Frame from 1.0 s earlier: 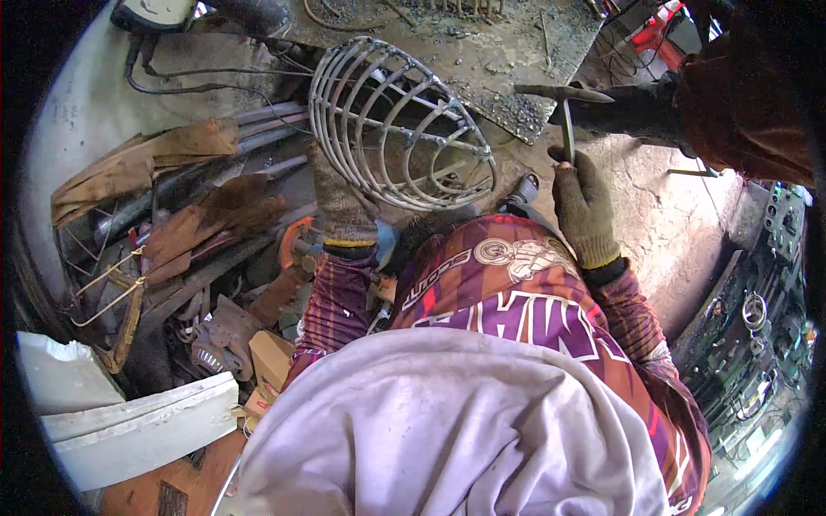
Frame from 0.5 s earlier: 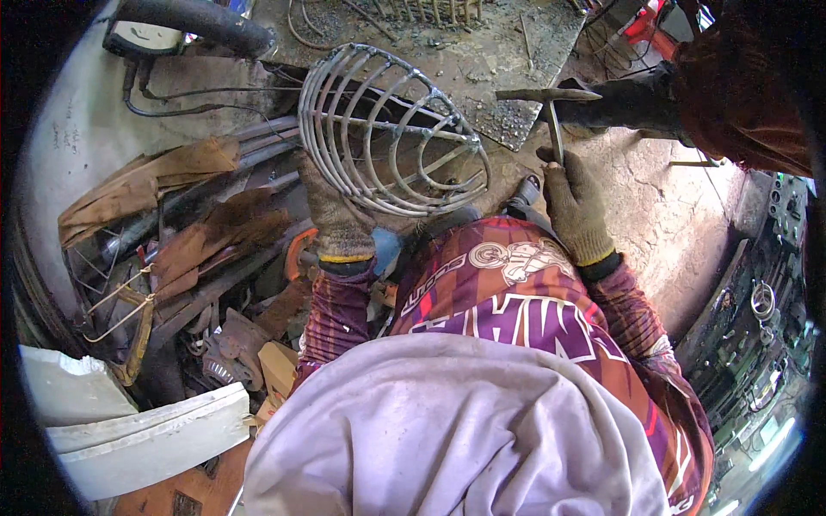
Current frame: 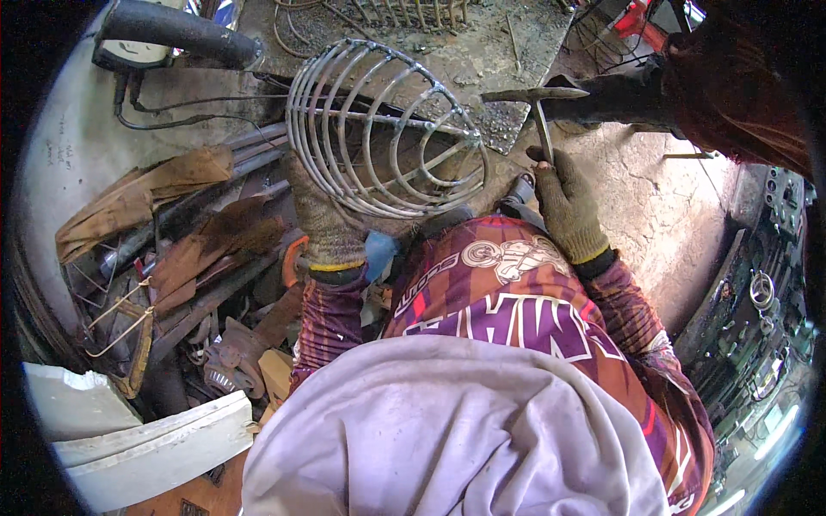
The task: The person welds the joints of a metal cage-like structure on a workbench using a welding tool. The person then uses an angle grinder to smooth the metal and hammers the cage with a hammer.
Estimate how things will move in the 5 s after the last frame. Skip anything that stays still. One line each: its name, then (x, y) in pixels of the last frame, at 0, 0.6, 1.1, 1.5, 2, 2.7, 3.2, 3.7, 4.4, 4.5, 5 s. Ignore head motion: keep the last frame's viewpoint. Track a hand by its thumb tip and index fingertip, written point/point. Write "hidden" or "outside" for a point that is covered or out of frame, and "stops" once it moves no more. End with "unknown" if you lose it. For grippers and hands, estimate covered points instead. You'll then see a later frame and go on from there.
metal wire cage: (383, 129) (370, 131) (367, 131) (367, 129) (386, 137) (393, 142) (394, 142) (395, 141) (394, 140) (390, 137) (396, 130)
chipping hammer: (538, 115) (533, 120) (530, 118) (530, 122) (528, 127) (493, 117) (494, 117) (532, 131) (527, 125) (539, 117) (539, 121)
left hand: (294, 167)/(321, 138) (284, 179)/(300, 151) (309, 169)/(291, 145) (306, 163)/(293, 145) (323, 163)/(319, 150) (330, 156)/(327, 151) (322, 155)/(327, 153) (327, 159)/(322, 152) (324, 157)/(321, 148) (322, 158)/(320, 157) (316, 167)/(312, 163)
right hand: (542, 165)/(534, 160) (537, 168)/(530, 158) (536, 167)/(529, 158) (537, 171)/(528, 164) (534, 174)/(527, 159) (511, 170)/(516, 150) (518, 168)/(518, 148) (526, 182)/(527, 161) (529, 183)/(529, 171) (538, 177)/(534, 169) (541, 173)/(538, 166)

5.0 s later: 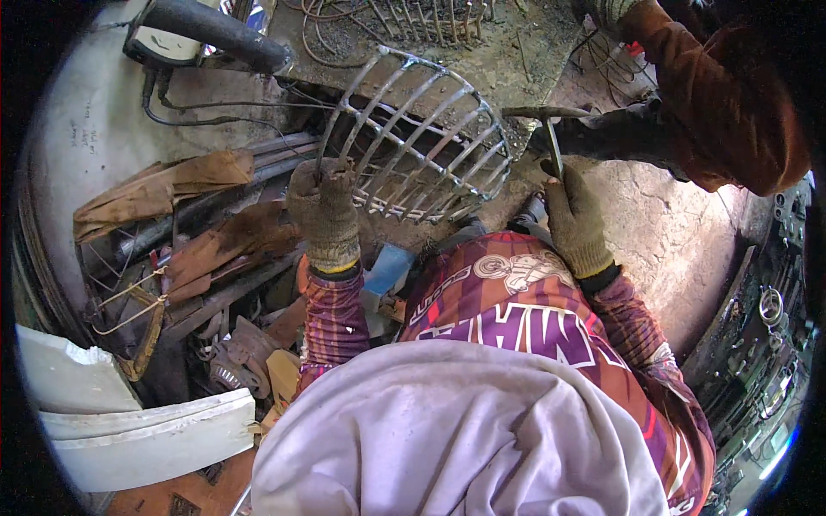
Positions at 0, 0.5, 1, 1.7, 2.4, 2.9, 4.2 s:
metal wire cage: (416, 137) (418, 140) (422, 150) (437, 167) (444, 167) (446, 164) (441, 160)
chipping hammer: (550, 132) (546, 132) (545, 129) (487, 108) (502, 93) (504, 92) (525, 87)
left hand: (339, 166)/(335, 164) (357, 172)/(340, 169) (371, 162)/(362, 167) (374, 156)/(376, 155) (384, 159)/(384, 157) (386, 160)/(385, 156) (377, 158)/(381, 156)
right hand: (552, 181)/(549, 175) (550, 180)/(546, 172) (551, 180)/(547, 169) (515, 158)/(520, 143) (511, 158)/(513, 144) (517, 153)/(520, 139) (536, 147)/(535, 129)

